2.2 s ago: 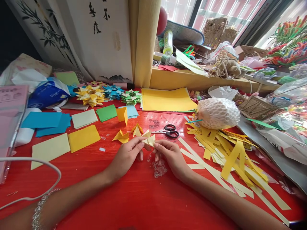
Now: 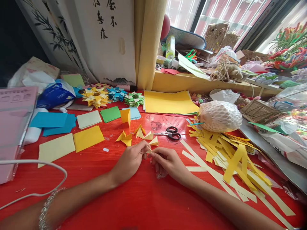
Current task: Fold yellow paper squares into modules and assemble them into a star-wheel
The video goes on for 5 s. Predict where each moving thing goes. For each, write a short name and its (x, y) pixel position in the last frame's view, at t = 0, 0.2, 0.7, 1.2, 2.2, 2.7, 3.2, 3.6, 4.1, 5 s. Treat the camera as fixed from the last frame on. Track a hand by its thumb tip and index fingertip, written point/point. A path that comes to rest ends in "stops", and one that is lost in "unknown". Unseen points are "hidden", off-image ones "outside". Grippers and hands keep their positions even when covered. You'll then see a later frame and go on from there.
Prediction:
creased yellow paper square: (126, 116) (126, 116) (126, 116) (117, 125) (156, 152) (153, 158) (153, 160) (154, 160) (154, 160) (152, 163)
left hand: (148, 148)/(149, 156) (148, 147)/(148, 155) (126, 114)/(123, 121) (125, 112)/(127, 111) (151, 146)/(151, 148) (143, 152)/(147, 150) (145, 160)/(152, 156) (145, 161)/(153, 158) (145, 161)/(152, 159) (149, 150)/(149, 147)
right hand: (152, 153)/(153, 163) (153, 152)/(154, 163) (158, 145)/(155, 160) (157, 147)/(153, 159) (158, 147)/(151, 149) (158, 147)/(151, 150) (157, 148)/(151, 153) (157, 149)/(151, 155) (157, 149)/(150, 153) (153, 157)/(149, 144)

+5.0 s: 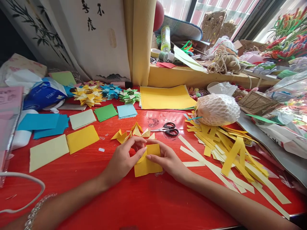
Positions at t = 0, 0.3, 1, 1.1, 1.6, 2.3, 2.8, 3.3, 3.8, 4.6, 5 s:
creased yellow paper square: (148, 160) (148, 161) (152, 155) (152, 155) (149, 163) (153, 156) (151, 159) (151, 160) (150, 162) (148, 163) (145, 158)
left hand: (145, 148)/(146, 145) (145, 148)/(146, 144) (146, 148)/(147, 142) (146, 149)/(148, 141) (148, 147)/(144, 156) (146, 146)/(149, 149) (144, 144)/(144, 153) (145, 143)/(143, 153) (146, 147)/(146, 154) (146, 147)/(146, 153) (141, 141)/(140, 148)
right hand: (149, 155)/(145, 141) (147, 157)/(145, 140) (151, 150)/(150, 136) (152, 149)/(151, 135) (149, 157)/(145, 138) (155, 146)/(148, 141) (157, 147)/(148, 145) (157, 148)/(148, 148) (155, 147)/(150, 151) (150, 150)/(150, 156) (152, 147)/(156, 154)

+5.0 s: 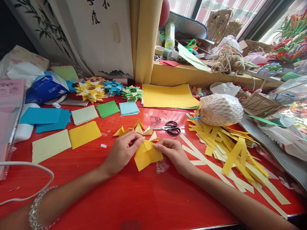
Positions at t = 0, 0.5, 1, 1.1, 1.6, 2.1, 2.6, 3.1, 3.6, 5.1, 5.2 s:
creased yellow paper square: (148, 155) (150, 149) (156, 152) (156, 152) (154, 147) (155, 147) (154, 143) (154, 148) (153, 152) (151, 157) (152, 158)
left hand: (145, 138)/(143, 145) (140, 134)/(140, 136) (148, 145)/(147, 140) (148, 145)/(148, 140) (151, 144)/(150, 144) (149, 144)/(149, 150) (149, 144)/(148, 147) (147, 142)/(146, 151) (146, 140)/(146, 150) (147, 143)/(148, 151) (147, 143)/(148, 151)
right hand: (155, 144)/(158, 152) (157, 147)/(153, 135) (155, 145)/(154, 134) (155, 144)/(155, 133) (155, 147)/(155, 131) (155, 147)/(153, 133) (156, 143)/(154, 135) (158, 143)/(152, 136) (159, 145)/(150, 143) (152, 147)/(148, 150) (152, 147)/(148, 150)

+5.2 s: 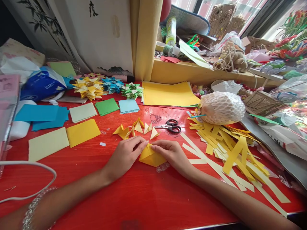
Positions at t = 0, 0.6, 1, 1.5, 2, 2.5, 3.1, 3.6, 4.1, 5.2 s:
creased yellow paper square: (152, 157) (154, 153) (156, 137) (155, 143) (155, 149) (152, 145) (153, 146) (155, 148) (151, 148) (153, 143)
left hand: (147, 142)/(148, 150) (149, 143)/(148, 148) (148, 140)/(145, 144) (152, 149)/(149, 152) (151, 146)/(146, 153) (148, 139)/(148, 140) (145, 139)/(150, 137) (145, 142)/(151, 143) (147, 140)/(146, 141) (144, 142)/(151, 144)
right hand: (152, 146)/(148, 149) (156, 142)/(154, 147) (155, 144)/(151, 142) (153, 148)/(152, 152) (154, 155)/(152, 157) (157, 141)/(153, 148) (160, 138)/(153, 134) (159, 138)/(154, 138) (157, 141)/(152, 134) (161, 140)/(160, 142)

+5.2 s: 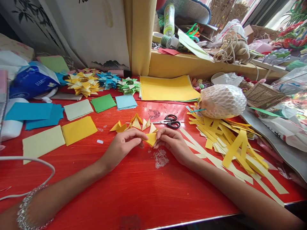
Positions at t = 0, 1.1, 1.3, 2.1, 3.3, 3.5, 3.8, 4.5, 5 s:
creased yellow paper square: (151, 139) (146, 143) (148, 148) (149, 146) (149, 137) (148, 136) (148, 136) (147, 140) (147, 141)
left hand: (141, 138)/(149, 140) (146, 138)/(145, 140) (148, 139)/(144, 142) (148, 140)/(147, 147) (144, 138)/(147, 137) (143, 138)/(148, 139) (145, 135)/(146, 135) (146, 139)/(141, 139) (147, 141)/(143, 139)
right hand: (159, 135)/(158, 138) (150, 145)/(147, 150) (151, 143)/(153, 154) (150, 143)/(152, 151) (155, 137)/(154, 136) (156, 137)/(153, 137) (156, 137)/(152, 137) (155, 138)/(153, 138) (154, 138)/(153, 128)

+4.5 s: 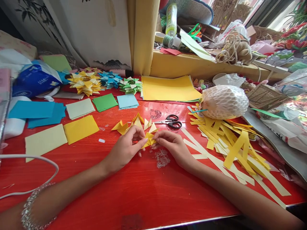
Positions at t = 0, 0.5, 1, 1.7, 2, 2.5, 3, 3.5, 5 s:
creased yellow paper square: (149, 140) (149, 141) (151, 143) (149, 146) (150, 145) (150, 146) (143, 136) (145, 140) (144, 145)
left hand: (148, 138)/(143, 139) (149, 141)/(145, 138) (150, 139)/(149, 143) (150, 141)/(144, 148) (149, 139)/(147, 140) (152, 148)/(159, 141) (148, 139)/(150, 137) (150, 138)/(148, 140) (155, 146)/(147, 150)
right hand: (157, 137)/(155, 138) (156, 138)/(155, 128) (154, 141)/(154, 148) (150, 150)/(156, 158) (153, 146)/(154, 156) (154, 144)/(152, 156) (152, 144)/(150, 139) (148, 149)/(148, 155) (149, 154)/(152, 161)

